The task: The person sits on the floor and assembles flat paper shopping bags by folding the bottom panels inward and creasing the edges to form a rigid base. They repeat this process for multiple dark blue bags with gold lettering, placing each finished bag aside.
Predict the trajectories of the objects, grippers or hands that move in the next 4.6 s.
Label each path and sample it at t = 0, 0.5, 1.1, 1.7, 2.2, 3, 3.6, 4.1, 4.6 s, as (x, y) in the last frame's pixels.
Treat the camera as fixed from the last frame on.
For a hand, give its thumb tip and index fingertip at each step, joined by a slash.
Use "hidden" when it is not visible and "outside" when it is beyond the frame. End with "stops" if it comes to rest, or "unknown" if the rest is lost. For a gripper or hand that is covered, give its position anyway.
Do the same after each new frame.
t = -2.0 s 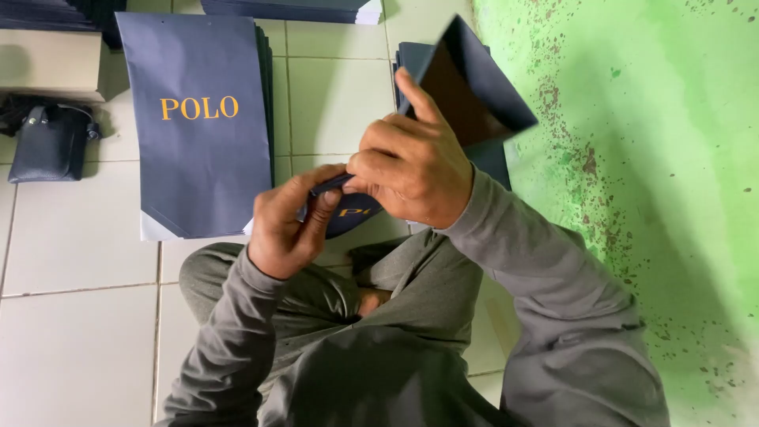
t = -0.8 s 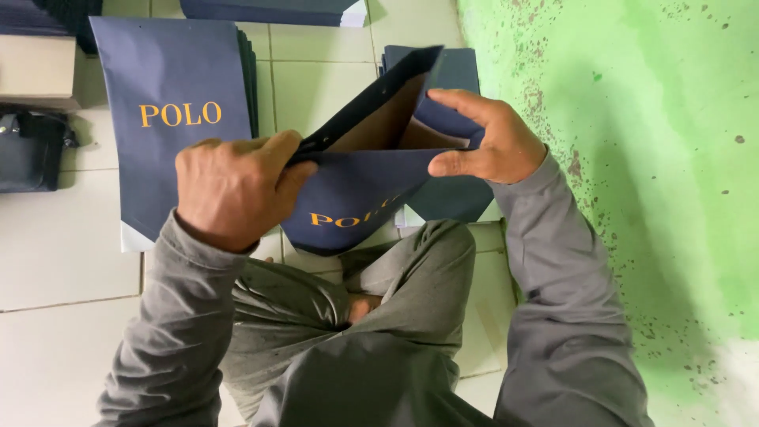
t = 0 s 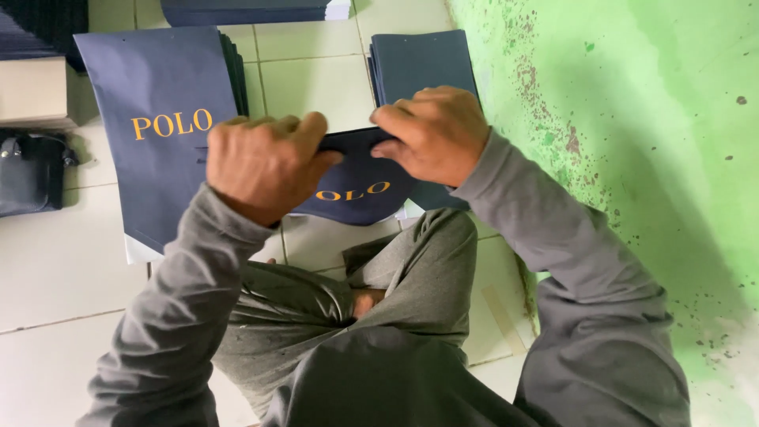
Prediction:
navy POLO paper bag: (346, 176) (348, 173) (344, 174) (341, 170) (328, 162) (344, 153) (328, 148) (321, 156) (330, 157)
left hand: (335, 143)/(297, 141) (331, 128)/(305, 138) (316, 128)/(294, 140) (330, 129)/(302, 125) (279, 140)/(251, 123) (321, 114)/(282, 109) (275, 111)/(243, 98) (198, 107)/(169, 116) (179, 137)/(176, 127)
right hand: (370, 144)/(385, 120) (377, 129)/(401, 121) (394, 113)/(417, 119) (415, 114)/(414, 104) (396, 118)/(406, 103) (391, 76)/(388, 83) (394, 89)/(394, 93) (374, 96)/(382, 94) (376, 146)/(380, 131)

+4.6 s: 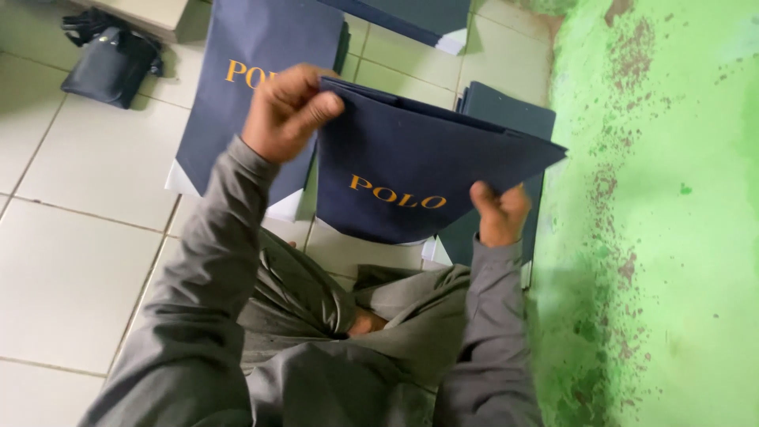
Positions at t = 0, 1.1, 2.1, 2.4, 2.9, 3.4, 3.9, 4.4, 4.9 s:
navy POLO paper bag: (406, 168) (293, 67) (262, 105) (271, 80) stops
navy POLO paper bag: (510, 116) (510, 116) (510, 116) (510, 116) (510, 116) (495, 163) (498, 167) (493, 163) (457, 159)
left hand: (340, 105)/(341, 94) (216, 118)/(216, 114) (205, 159)/(196, 152) (208, 154)/(190, 140) (408, 198)/(409, 193) (442, 223)/(433, 216) (439, 222)/(434, 214) (442, 200)/(438, 184) (391, 196)/(391, 181)
right hand: (477, 186)/(486, 173) (339, 146)/(346, 155) (301, 183)/(317, 163) (314, 203)/(327, 184) (453, 240)/(461, 232) (515, 261)/(529, 257) (506, 262)/(515, 268) (511, 251)/(516, 256) (483, 220)/(483, 227)

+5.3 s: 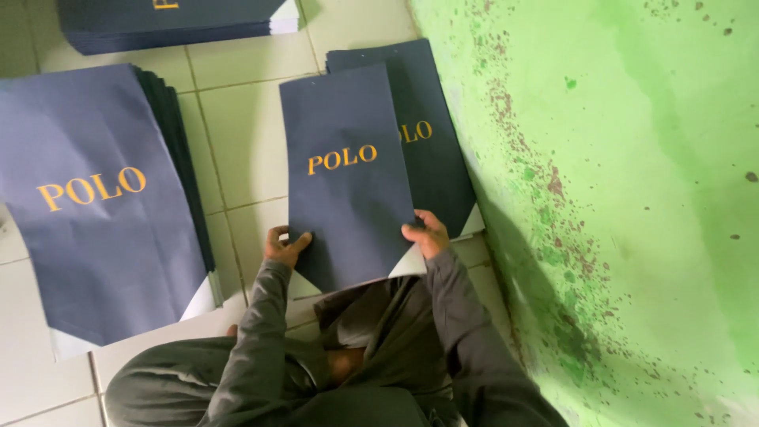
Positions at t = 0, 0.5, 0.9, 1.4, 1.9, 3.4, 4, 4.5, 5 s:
navy POLO paper bag: (346, 172) (347, 273) (288, 161) (296, 231) (273, 274) (304, 275) (303, 202) (337, 195) (306, 146)
left hand: (308, 233)/(288, 227) (292, 353)/(278, 313) (236, 328)/(203, 314) (135, 368)/(54, 349) (48, 390)/outside (244, 387)/(43, 335) (218, 260)/(37, 194) (230, 229)/(81, 99) (9, 248)/(26, 223)
right hand: (398, 226)/(407, 213) (388, 275)/(392, 263) (356, 261)/(364, 244) (371, 256)/(378, 223) (525, 353)/(362, 329) (268, 387)/(230, 319) (223, 203)/(193, 202) (286, 181)/(228, 131) (357, 81)/(321, 61)

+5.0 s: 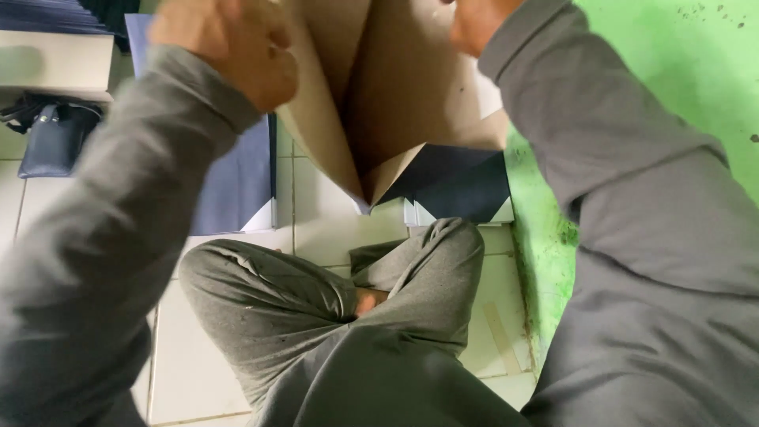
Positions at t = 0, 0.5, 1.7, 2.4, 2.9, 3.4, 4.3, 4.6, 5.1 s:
navy POLO paper bag: (385, 101) (360, 104) (370, 127) (369, 118) (365, 121) (353, 126) (349, 127) (350, 127) (361, 137)
left hand: (269, 47)/(275, 41) (229, 170)/(229, 149) (337, 187)/(334, 169) (366, 86)/(348, 89) (297, 82)/(266, 95) (252, 145)/(233, 160) (225, 153)/(243, 165) (241, 145)/(252, 132) (209, 165)/(225, 165)
right hand: (452, 23)/(432, 6) (456, 18)/(442, 19) (442, 98)/(453, 88) (471, 94)/(468, 90) (490, 84)/(482, 85) (464, 127)/(445, 115) (459, 153)/(444, 158) (466, 149)/(444, 142) (464, 155)/(444, 144)

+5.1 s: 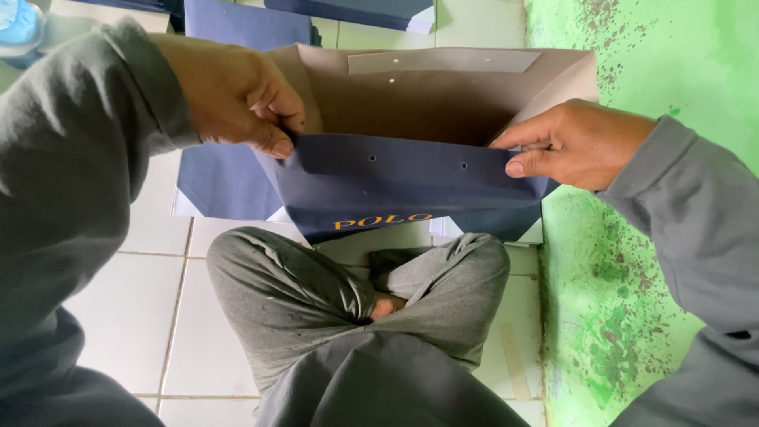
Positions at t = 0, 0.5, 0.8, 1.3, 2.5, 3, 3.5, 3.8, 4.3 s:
navy POLO paper bag: (421, 142) (414, 145) (414, 139) (403, 140) (409, 145) (396, 133) (387, 128) (393, 120) (406, 120)
left hand: (273, 156)/(287, 158) (279, 133)/(297, 114) (358, 162)/(359, 101) (334, 183)/(335, 109) (344, 172)/(337, 109) (325, 161)/(310, 106) (304, 151)/(300, 96) (335, 150)/(311, 99) (352, 158)/(362, 114)
right hand: (520, 170)/(498, 157) (521, 168)/(502, 146) (513, 173)/(491, 154) (544, 176)/(498, 147) (525, 200)/(458, 181) (539, 193)/(482, 143) (525, 175)/(475, 132) (505, 149)/(477, 112) (455, 172)/(458, 145)

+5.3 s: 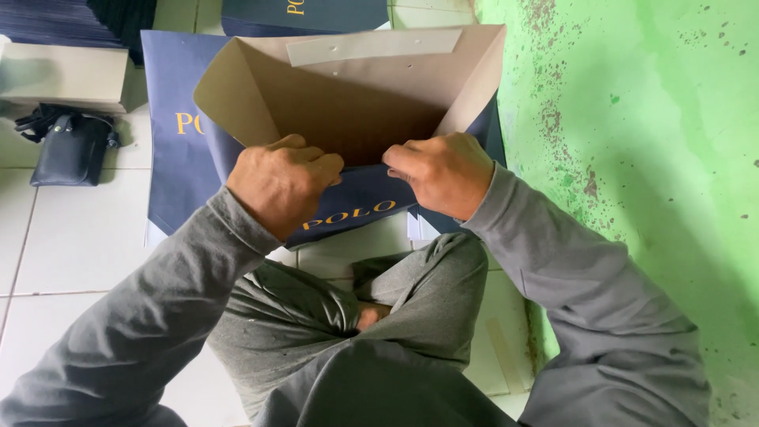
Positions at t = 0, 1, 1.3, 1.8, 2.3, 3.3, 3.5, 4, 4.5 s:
navy POLO paper bag: (353, 136) (360, 131) (359, 129) (357, 138) (359, 139) (345, 119) (341, 124) (374, 108) (390, 142)
left hand: (328, 165)/(326, 182) (286, 171)/(287, 154) (277, 169)/(277, 150) (277, 185)/(286, 167) (334, 212)/(284, 183) (331, 188)/(322, 199) (318, 189)/(305, 202) (408, 203)/(407, 208) (313, 136)/(311, 133)
right hand: (393, 165)/(394, 167) (449, 139)/(434, 144) (450, 144)/(433, 147) (452, 144)/(427, 141) (447, 141)/(429, 145) (371, 172)/(369, 170) (422, 117)/(422, 126) (423, 136)/(436, 70) (465, 103)/(442, 79)

